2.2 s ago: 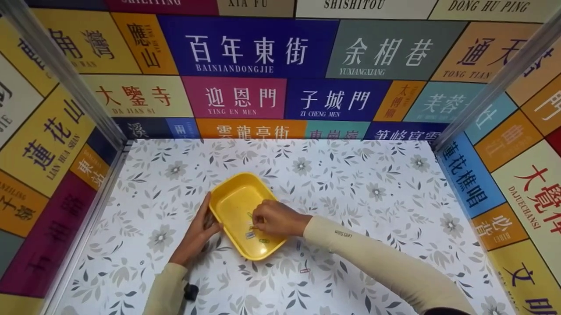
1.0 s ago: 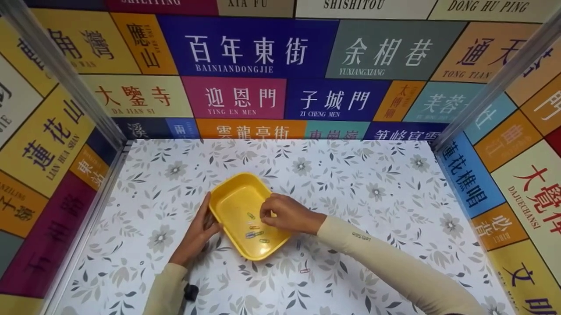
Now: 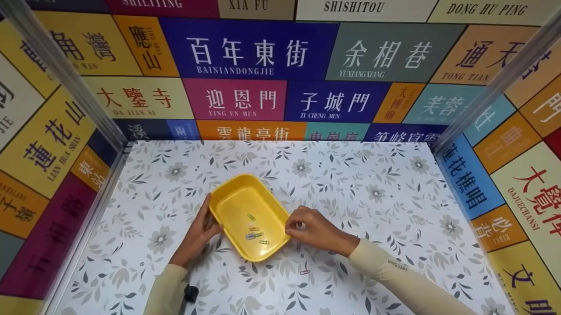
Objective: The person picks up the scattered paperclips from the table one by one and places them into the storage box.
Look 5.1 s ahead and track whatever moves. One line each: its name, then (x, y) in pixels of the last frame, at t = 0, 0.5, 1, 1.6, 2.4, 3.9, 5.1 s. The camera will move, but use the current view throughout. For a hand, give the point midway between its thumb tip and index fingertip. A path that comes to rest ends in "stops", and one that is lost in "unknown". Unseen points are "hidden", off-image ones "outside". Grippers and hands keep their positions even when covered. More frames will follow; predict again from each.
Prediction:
right hand: (291, 228) (301, 241) (308, 254) (315, 264) stops

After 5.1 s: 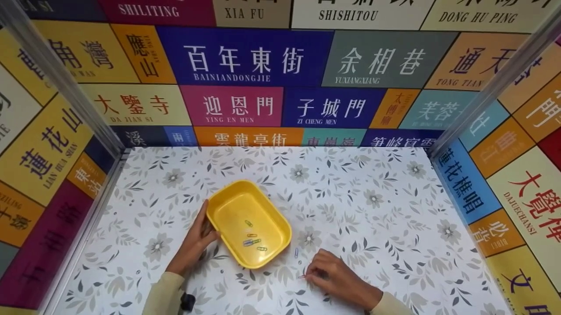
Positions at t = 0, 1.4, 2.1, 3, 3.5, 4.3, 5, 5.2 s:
red paperclip: (304, 277) (301, 267) (297, 263) (293, 251) (291, 245) (282, 244) (277, 242) (274, 242)
right hand: (311, 273) (309, 262) (305, 258) (303, 247) (300, 241) (291, 238) (286, 237) (283, 237)

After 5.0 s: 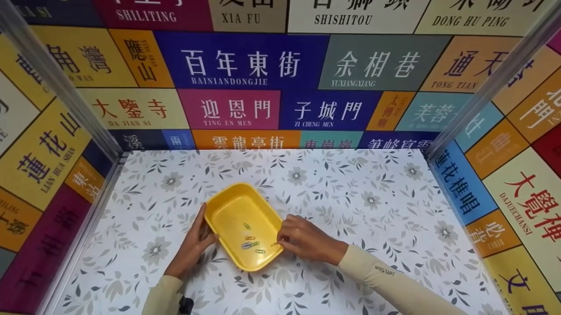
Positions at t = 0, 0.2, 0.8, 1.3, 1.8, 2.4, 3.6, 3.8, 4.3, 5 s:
red paperclip: (274, 244) (272, 244) (266, 246) (258, 248) (255, 254) stops
right hand: (283, 239) (281, 240) (274, 242) (268, 242) (264, 245) (260, 244) (293, 243) (298, 245) stops

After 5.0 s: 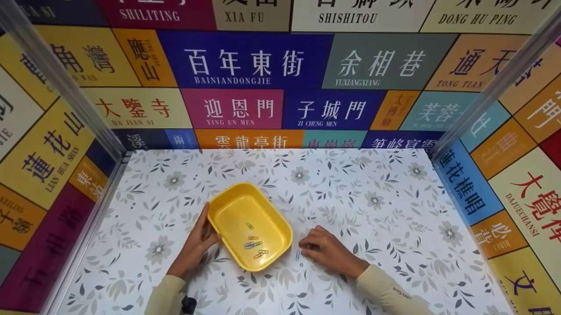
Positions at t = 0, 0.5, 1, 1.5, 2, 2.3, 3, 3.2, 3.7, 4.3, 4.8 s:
pale paperclip: hidden hidden hidden hidden hidden (306, 248) (303, 244) (301, 243) (296, 243) (288, 242) (280, 239)
right hand: (305, 245) (305, 244) (307, 245) (311, 246) (314, 246) (314, 245) (311, 241) (309, 239) (303, 240) (295, 237) (288, 234)

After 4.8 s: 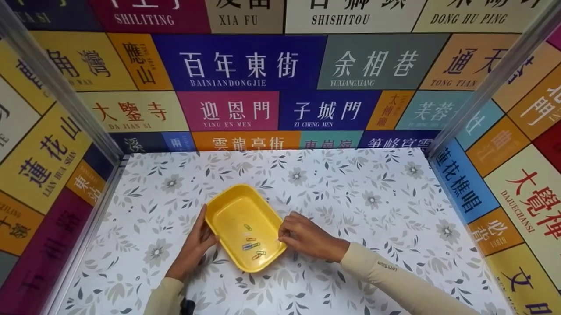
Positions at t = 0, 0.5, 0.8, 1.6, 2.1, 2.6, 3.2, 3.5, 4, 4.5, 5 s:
pale paperclip: (278, 240) (270, 238) (267, 239) (257, 243) hidden hidden hidden hidden hidden hidden hidden
right hand: (285, 235) (279, 234) (276, 235) (267, 238) (257, 248) (253, 251) (257, 246) (260, 244) (272, 245) (282, 249) (293, 255)

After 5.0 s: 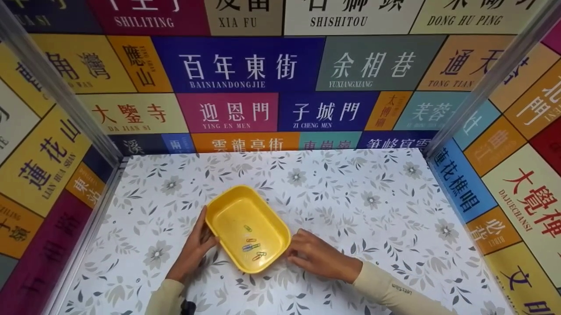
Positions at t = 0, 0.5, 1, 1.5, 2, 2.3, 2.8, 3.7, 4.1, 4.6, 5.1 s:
right hand: (293, 255) (299, 258) (302, 258) (306, 256) (302, 250) stops

